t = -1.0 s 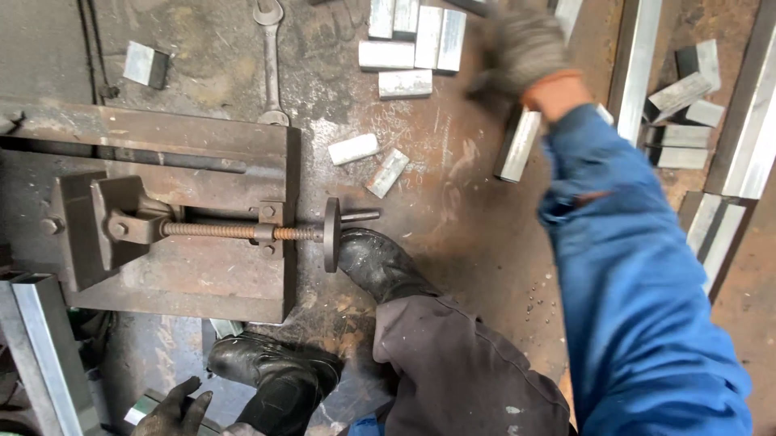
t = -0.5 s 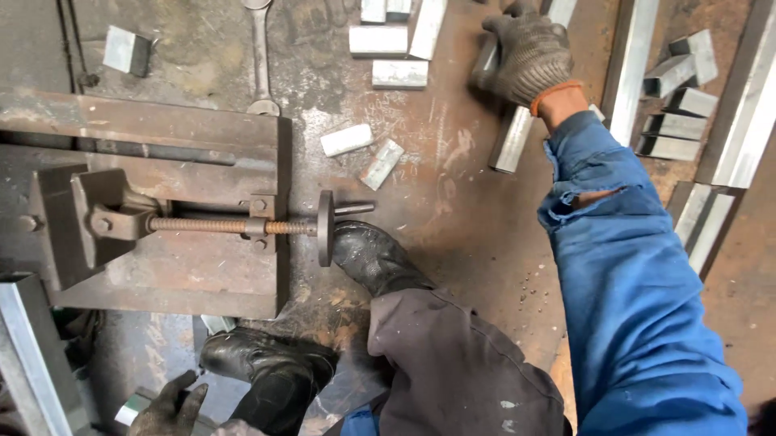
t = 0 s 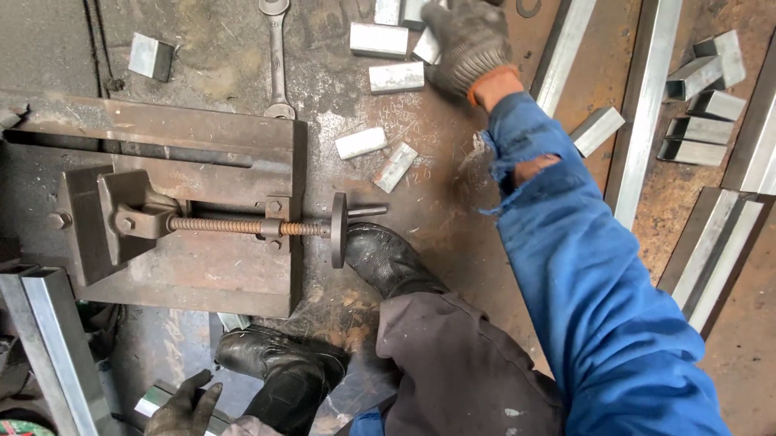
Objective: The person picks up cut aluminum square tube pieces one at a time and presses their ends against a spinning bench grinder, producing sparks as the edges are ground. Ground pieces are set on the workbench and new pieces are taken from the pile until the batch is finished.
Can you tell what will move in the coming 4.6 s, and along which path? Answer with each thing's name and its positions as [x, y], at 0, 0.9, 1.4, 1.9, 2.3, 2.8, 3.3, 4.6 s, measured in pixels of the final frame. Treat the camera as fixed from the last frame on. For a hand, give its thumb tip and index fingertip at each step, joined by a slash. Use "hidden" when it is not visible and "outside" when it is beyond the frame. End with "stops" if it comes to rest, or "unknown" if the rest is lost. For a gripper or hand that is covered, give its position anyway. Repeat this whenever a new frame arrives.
short aluminum tube piece: [396, 79] [396, 79] [396, 79] [396, 79] [396, 79] [396, 79] [396, 79] [458, 126]
short aluminum tube piece: [380, 40] [380, 40] [380, 40] [380, 40] [380, 40] [380, 40] [380, 40] [435, 50]
short aluminum tube piece: [415, 12] [415, 12] [437, 18] [461, 24] [463, 88] [472, 94] [609, 97] [609, 97]
left hand: [219, 387]/[205, 374] [217, 384]/[204, 372] [221, 384]/[209, 374] [224, 392]/[212, 381] [220, 391]/[211, 380] [218, 390]/[208, 380] [228, 390]/[219, 379] [230, 396]/[223, 384]
right hand: [434, 54]/[436, 12] [543, 87]/[573, 54] unknown

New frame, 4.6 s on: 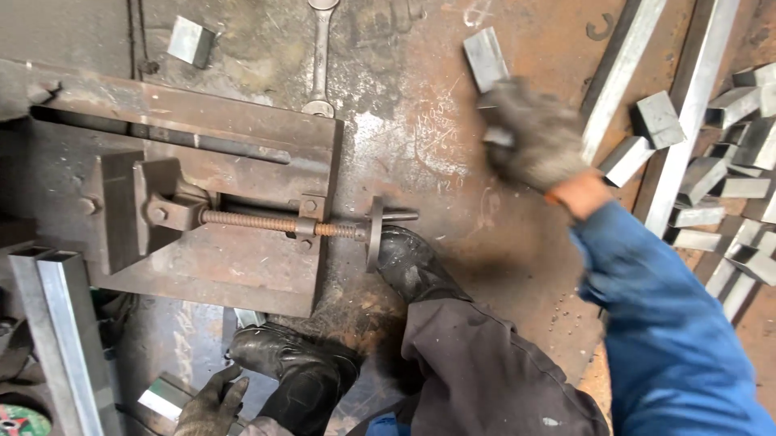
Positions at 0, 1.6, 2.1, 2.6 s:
left hand: [244, 384]/[236, 371] [229, 383]/[220, 372] [247, 384]/[249, 388] [274, 435]/[275, 435]

